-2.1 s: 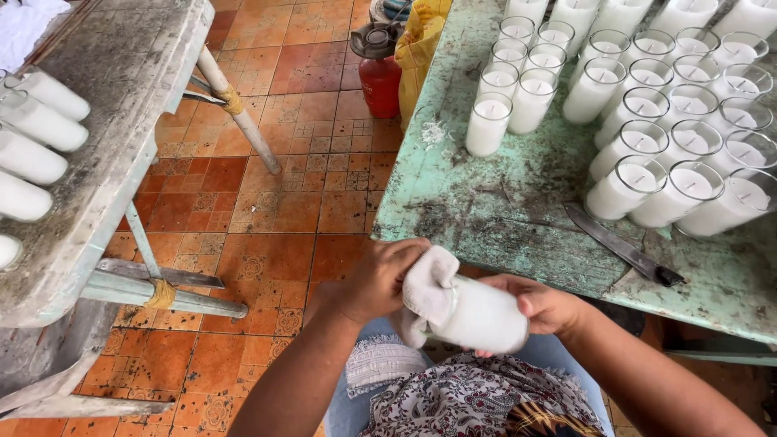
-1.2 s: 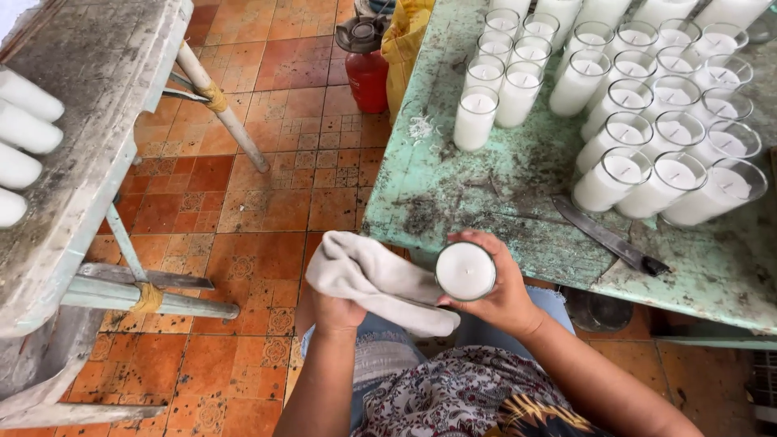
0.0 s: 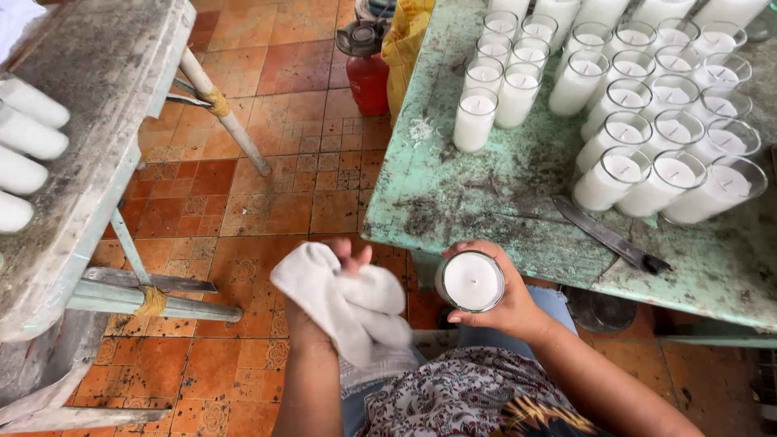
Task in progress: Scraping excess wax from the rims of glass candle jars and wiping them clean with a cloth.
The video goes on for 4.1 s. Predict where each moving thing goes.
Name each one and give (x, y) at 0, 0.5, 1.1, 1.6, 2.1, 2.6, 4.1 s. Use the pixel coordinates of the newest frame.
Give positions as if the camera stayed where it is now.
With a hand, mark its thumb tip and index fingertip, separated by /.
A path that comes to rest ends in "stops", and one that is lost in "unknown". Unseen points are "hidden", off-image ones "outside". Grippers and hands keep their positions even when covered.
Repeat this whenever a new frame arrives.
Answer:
white candle in glass jar: (471, 280) (460, 282) (470, 271) (494, 213) stops
off-white cloth: (341, 301) (416, 310) (359, 313) (433, 210) (463, 215) (453, 210) (543, 127)
black-handled knife: (609, 237) (609, 237) (609, 237) (609, 237) (602, 232) (622, 242) (499, 161)
left hand: (340, 258)/(339, 240) (409, 292)/(418, 274) (293, 260)/(304, 248) (414, 192)/(407, 166) (454, 232)/(453, 209) (461, 185)/(473, 170) (513, 175)/(512, 172)
right hand: (448, 318)/(464, 251) (441, 302)/(458, 250) (446, 300)/(474, 243) (462, 230)/(509, 193) (610, 256)/(622, 228) (655, 269)/(648, 253) (476, 233)/(504, 193)

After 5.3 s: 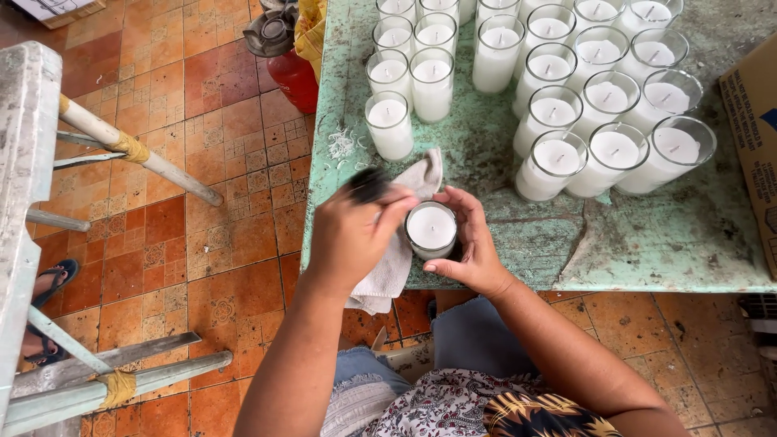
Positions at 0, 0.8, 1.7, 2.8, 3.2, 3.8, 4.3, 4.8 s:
black-handled knife: (374, 188) (405, 204) (351, 211) (429, 218) (399, 212) (353, 245) (397, 223) (418, 220)
left hand: (413, 201)/(403, 204) (421, 210)/(407, 215) (369, 227)/(366, 226) (428, 215)/(426, 210) (431, 213)/(427, 213) (367, 242)/(367, 247) (422, 215)/(420, 216) (424, 213)/(430, 209)
right hand: (422, 269)/(447, 190) (423, 261)/(434, 202) (422, 263)/(435, 194) (432, 268)/(443, 187) (425, 274)/(443, 186) (429, 267)/(449, 182) (419, 268)/(455, 181) (424, 268)/(447, 183)

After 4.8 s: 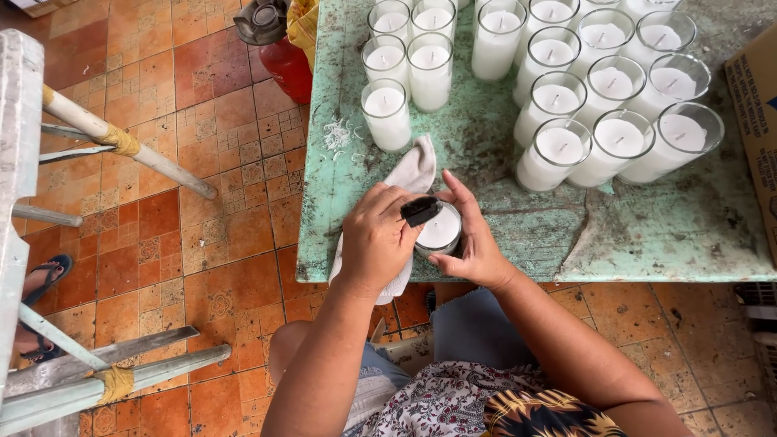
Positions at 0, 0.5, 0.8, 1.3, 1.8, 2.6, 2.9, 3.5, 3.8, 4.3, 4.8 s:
black-handled knife: (420, 212) (423, 216) (354, 193) (299, 234) (396, 197) (331, 285) (299, 265) (403, 208) (393, 221) (389, 207) (389, 207)
left hand: (426, 204)/(432, 200) (441, 203)/(447, 200) (419, 199)/(423, 198) (361, 233)/(368, 235) (437, 199)/(434, 202) (433, 275)/(435, 272) (404, 250)/(409, 249) (441, 206)/(437, 205) stops
right hand: (425, 261)/(448, 173) (432, 259)/(446, 174) (437, 261)/(446, 175) (423, 268)/(451, 173) (428, 263)/(445, 176) (449, 297)/(455, 259) (494, 256)/(493, 260) (441, 265)/(468, 173) stops

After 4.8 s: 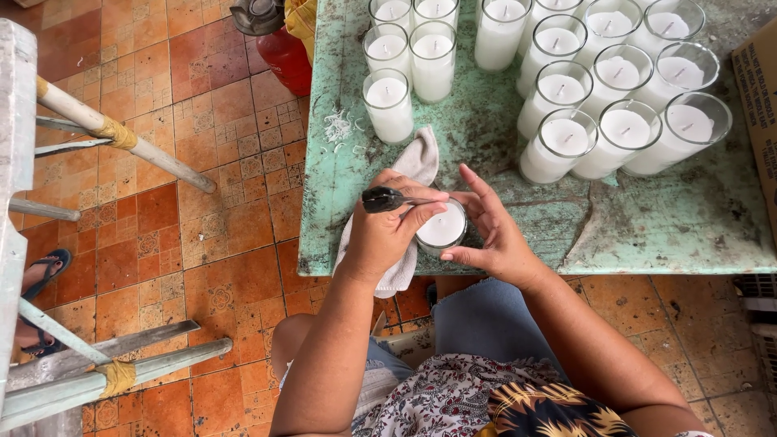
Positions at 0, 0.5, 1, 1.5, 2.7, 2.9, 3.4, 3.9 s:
white candle in glass jar: (442, 226) (444, 223) (447, 227) (447, 230) (451, 231) (455, 230) stops
black-handled knife: (392, 200) (342, 212) (433, 225) (466, 209) (485, 182) (493, 172) (499, 147) (494, 137)
left hand: (444, 201)/(443, 198) (370, 217)/(369, 218) (442, 204)/(450, 203) (454, 201)/(453, 198) (457, 201)/(442, 197) (459, 200)/(443, 197) (455, 194)/(440, 194) (452, 192)/(439, 190)
right hand: (443, 259)/(466, 166) (436, 255)/(468, 166) (437, 258)/(467, 167) (441, 253)/(471, 167) (435, 263)/(469, 171) (428, 263)/(464, 175) (424, 260)/(459, 179) (438, 258)/(464, 174)

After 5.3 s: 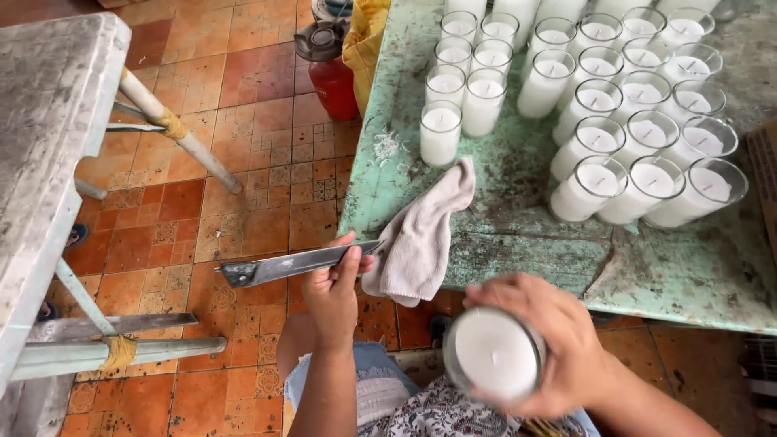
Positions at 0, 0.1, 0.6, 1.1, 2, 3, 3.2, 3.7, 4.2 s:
white candle in glass jar: (493, 356) (484, 319) (463, 308) (464, 292) (405, 234) (404, 239) (404, 239) (404, 240) (417, 237)
black-handled knife: (300, 261) (310, 264) (355, 346) (313, 218) (374, 213) (397, 176) (402, 179) (401, 179) (286, 202)
left hand: (354, 250)/(353, 234) (362, 252)/(361, 237) (432, 307)/(435, 298) (385, 246)/(394, 247) (389, 221)/(385, 220) (397, 213)/(386, 212) (399, 215)/(388, 214) (399, 215)/(387, 216) (340, 213)/(346, 215)
right hand: (473, 392)/(480, 294) (470, 371)/(473, 275) (443, 352)/(448, 275) (448, 326)/(455, 257) (405, 271)/(394, 216) (402, 275)/(397, 222) (403, 275)/(397, 222) (402, 275)/(396, 221) (413, 271)/(406, 217)

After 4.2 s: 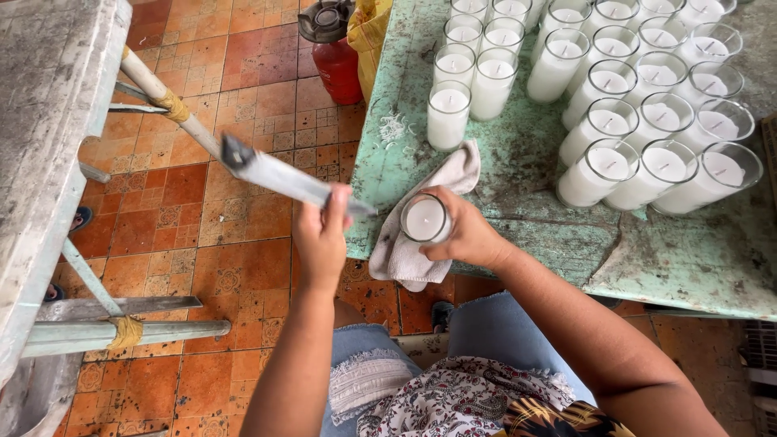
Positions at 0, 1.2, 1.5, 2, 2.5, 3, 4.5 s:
white candle in glass jar: (425, 218) (416, 222) (448, 215) (516, 136) (497, 118) stops
off-white cloth: (413, 243) (413, 243) (413, 243) (413, 243) (413, 243) (437, 222) (500, 203)
black-handled knife: (295, 180) (282, 163) (356, 241) (357, 204) (376, 204) (350, 207) (476, 57)
left hand: (349, 192)/(355, 194) (329, 174)/(341, 172) (385, 225)/(390, 221) (392, 215)/(402, 214) (403, 220)/(413, 223) (384, 217)/(394, 213) (520, 73)/(520, 72)
right hand: (421, 252)/(414, 198) (417, 257)/(407, 200) (432, 245)/(440, 189) (490, 146)/(535, 109) (475, 131)/(517, 91) (433, 230)/(439, 214) (494, 132)/(529, 109)

